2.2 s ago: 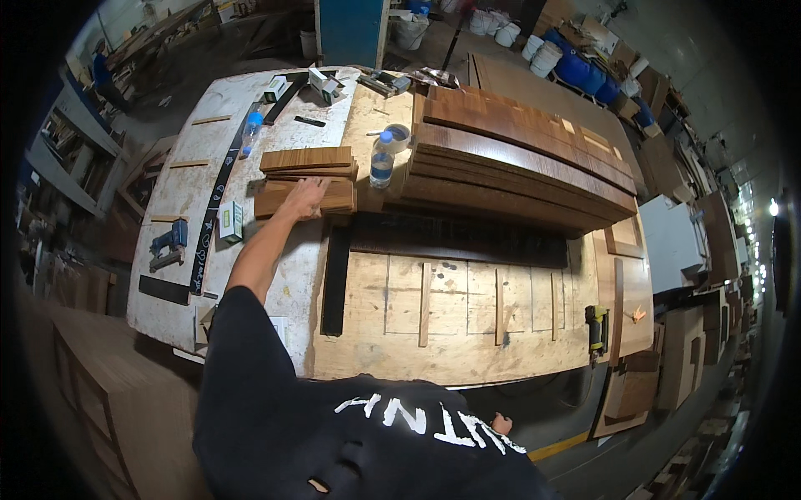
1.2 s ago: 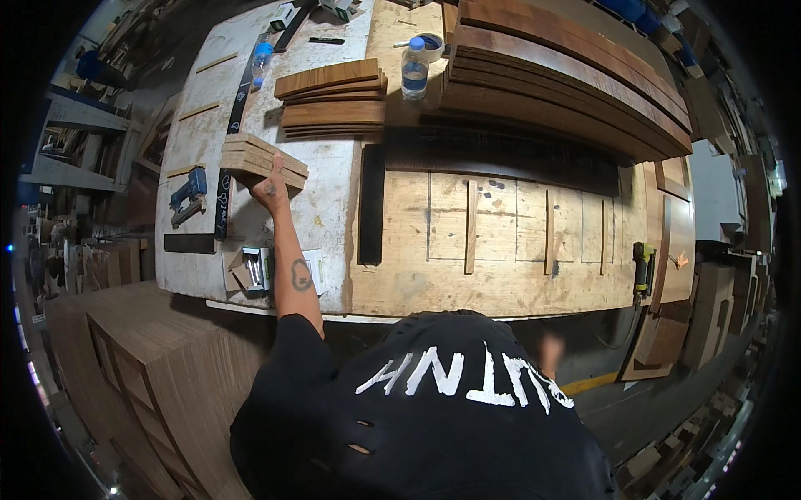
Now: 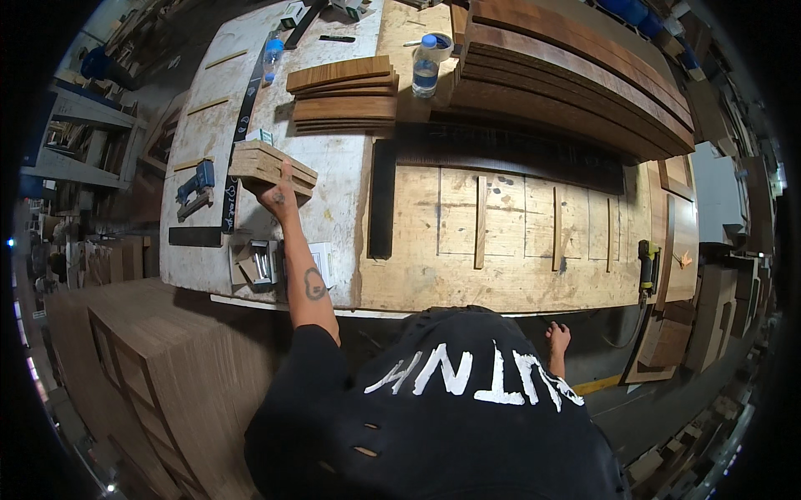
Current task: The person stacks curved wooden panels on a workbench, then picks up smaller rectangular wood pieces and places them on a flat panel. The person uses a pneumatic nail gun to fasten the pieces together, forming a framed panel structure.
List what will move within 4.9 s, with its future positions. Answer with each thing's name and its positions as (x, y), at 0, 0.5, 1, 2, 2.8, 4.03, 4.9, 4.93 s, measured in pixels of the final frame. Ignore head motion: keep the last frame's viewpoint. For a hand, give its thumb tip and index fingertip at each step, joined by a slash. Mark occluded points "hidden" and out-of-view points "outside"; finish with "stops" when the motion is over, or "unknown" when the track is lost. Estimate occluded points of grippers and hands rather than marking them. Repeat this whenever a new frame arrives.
short wooden slat: (273, 169) (262, 184) (370, 221) (312, 323) (310, 338) (328, 305) (340, 301) (341, 302)
left hand: (288, 161)/(251, 167) (275, 172)/(259, 185) (362, 205)/(353, 203) (297, 312)/(292, 309) (291, 329)/(290, 323) (303, 289)/(311, 285) (321, 281)/(321, 277) (323, 282)/(322, 277)
right hand: (552, 321)/(559, 322) (552, 320)/(558, 321) (501, 244)/(509, 222) (397, 243)/(419, 210) (406, 268)/(402, 234) (487, 255)/(510, 242) (480, 252)/(500, 226) (479, 252)/(500, 227)

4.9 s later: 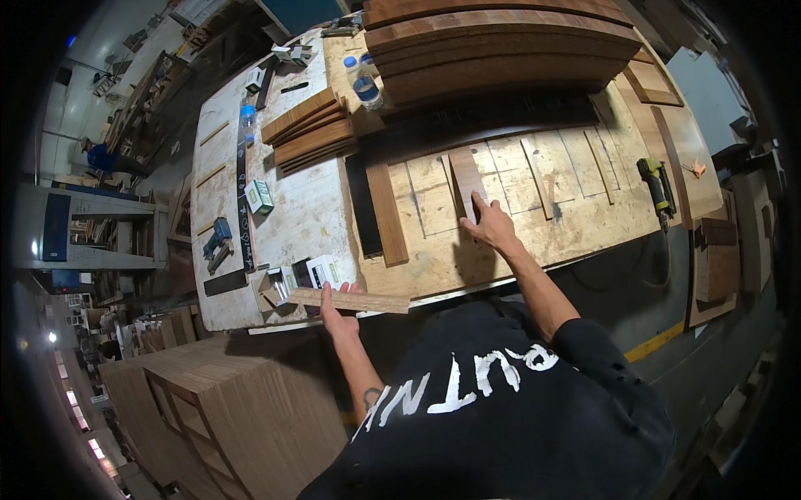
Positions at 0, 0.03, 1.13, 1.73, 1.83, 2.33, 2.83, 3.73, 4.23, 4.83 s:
short wooden slat: (349, 300) (350, 301) (417, 463) (435, 487) (436, 491) (444, 491) (448, 471) (432, 469) (420, 472) (397, 449)
short wooden slat: (468, 184) (469, 185) (474, 188) (497, 295) (495, 358) (525, 387) (556, 174) (590, 328) (578, 353) (548, 297)
left hand: (325, 284)/(330, 284) (326, 284)/(331, 284) (397, 464)/(393, 459) (419, 495)/(417, 489) (420, 498)/(419, 492) (427, 496)/(426, 491) (431, 479)/(427, 474) (415, 471)/(411, 468) (403, 472)/(401, 469) (378, 447)/(377, 446)
right hand: (463, 222)/(478, 193) (463, 222)/(478, 193) (469, 202)/(478, 196) (496, 311)/(504, 295) (507, 364)/(510, 346) (537, 390)/(537, 367) (550, 191)/(553, 176) (601, 330)/(599, 310) (581, 365)/(597, 334) (536, 317)/(568, 283)

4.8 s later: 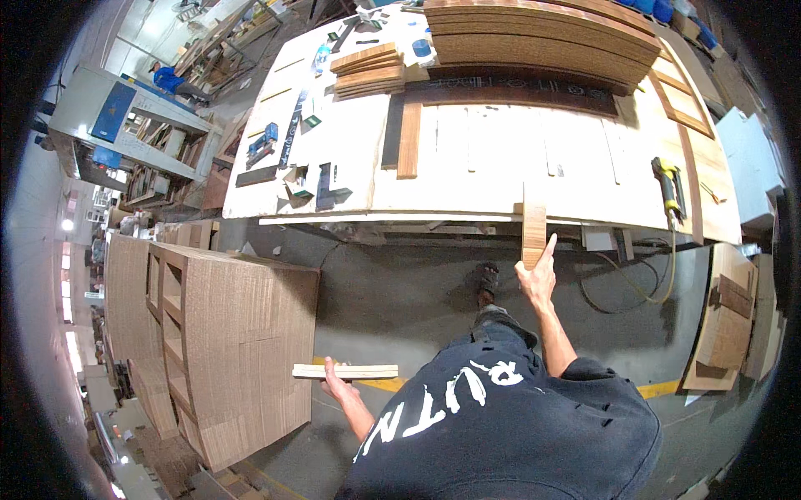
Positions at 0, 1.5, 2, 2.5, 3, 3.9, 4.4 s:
short wooden slat: (345, 371) (370, 189) (450, 173) (486, 203) (496, 216) (512, 218) (521, 212)
short wooden slat: (534, 235) (485, 136) stops
short wooden slat: hidden hidden (500, 147) (557, 141) (579, 145) (615, 164) (574, 147)
left hand: (327, 358)/(327, 363) (352, 173)/(362, 182) (437, 146)/(439, 164) (465, 180)/(459, 194) (469, 195)/(463, 210) (491, 192)/(477, 205) (501, 185)/(489, 196)
right hand: (522, 263)/(559, 235) (440, 180)/(453, 165) (516, 177)/(519, 166) (556, 182)/(568, 161) (570, 181)/(582, 159) (616, 188)/(617, 174) (568, 181)/(578, 166)

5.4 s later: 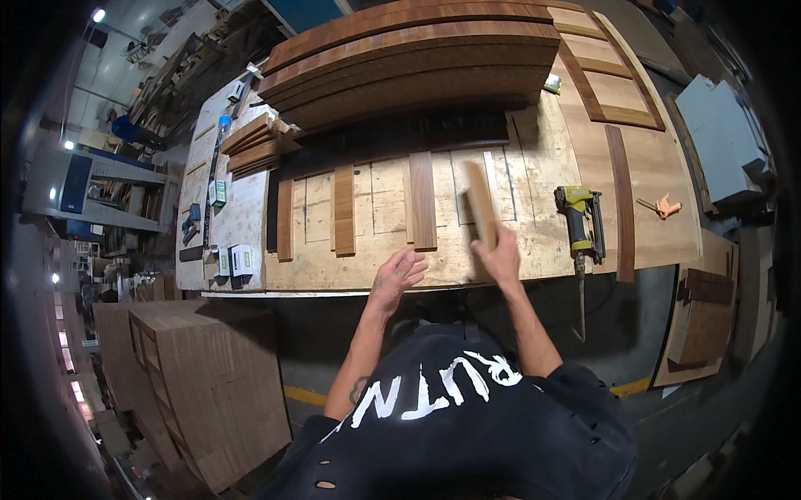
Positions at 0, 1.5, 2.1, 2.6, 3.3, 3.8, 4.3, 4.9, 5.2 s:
short wooden slat: (481, 206) (504, 199) stops
yellow and black pneumatic nail gun: (579, 221) (579, 221) (579, 221) (580, 218) (584, 210) (580, 135) stops
orange air blow gun: (666, 209) (666, 209) (646, 218) (650, 225) (650, 224) (650, 222) (667, 231) (673, 335) (700, 392)
yellowish air hose: (582, 312) (582, 312) (581, 320) (589, 319) (602, 311) (605, 323) (644, 309) (664, 372) (692, 416)
left hand: (405, 253)/(411, 250) (481, 301)/(482, 301) (554, 264)/(555, 269) (566, 254)/(571, 254) (576, 240)/(575, 242) (587, 250)/(585, 255) (642, 297)/(633, 290) (658, 357)/(653, 351) (688, 398)/(689, 389)
right hand: (473, 246)/(494, 220) (647, 233)/(648, 223) (644, 230)/(643, 220) (645, 234)/(656, 218) (646, 233)/(657, 218) (648, 229)/(655, 216) (674, 221)/(653, 212) (675, 325)/(654, 335) (705, 375)/(682, 397)

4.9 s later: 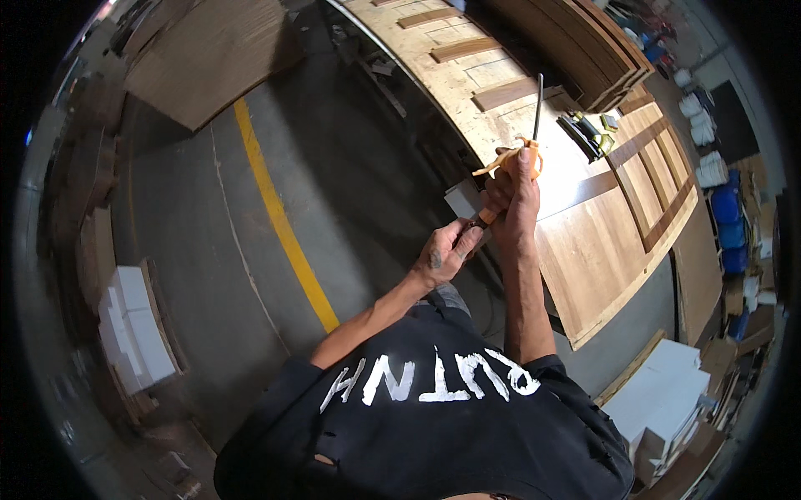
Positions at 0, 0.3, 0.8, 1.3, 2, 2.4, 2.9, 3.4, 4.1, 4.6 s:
orange air blow gun: (517, 162) (500, 199) (588, 224) hidden hidden hidden (650, 240) (659, 242) (648, 236) (647, 240)
yellowish air hose: (468, 232) (450, 290) (536, 317) (499, 258) (496, 296) (518, 281) (530, 292) (529, 293) (527, 284) (531, 276)
left hand: (477, 230)/(476, 239) (465, 278)/(471, 300) (564, 276)/(561, 292) (478, 283)/(473, 296) (497, 317)/(487, 333) (510, 304)/(495, 315) (517, 315)/(504, 319) (516, 311)/(507, 318) (513, 314)/(509, 306) (508, 305)/(513, 300)
right hand: (526, 152)/(499, 156) (524, 180)/(471, 191) (602, 218)/(570, 209) (570, 219)/(533, 205) (555, 239)/(516, 212) (595, 212)/(561, 181) (636, 237)/(605, 217) (637, 241)/(615, 222) (622, 232)/(604, 203) (623, 239)/(611, 192)

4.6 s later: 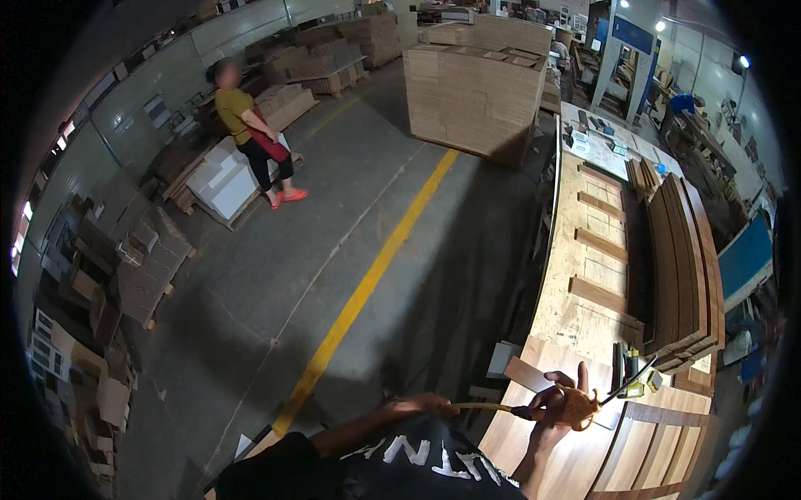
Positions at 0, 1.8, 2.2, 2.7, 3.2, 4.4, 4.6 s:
orange air blow gun: (574, 407) (589, 420) (577, 423) (580, 392) (581, 388) (631, 282) (627, 286)
yellowish air hose: (482, 406) (452, 463) (455, 461) (458, 463) (461, 464) (514, 433) (514, 436)
left hand: (447, 408)/(454, 413) (386, 403)/(387, 398) (396, 398)/(396, 399) (392, 399)/(395, 397) (395, 402)/(394, 401) (412, 406)/(422, 398) (413, 403)/(424, 397)
right hand: (557, 395)/(581, 365) (587, 421)/(569, 443) (572, 427)/(559, 445) (578, 399)/(569, 414) (577, 392)/(570, 406) (629, 276)/(620, 304) (625, 279)/(616, 305)

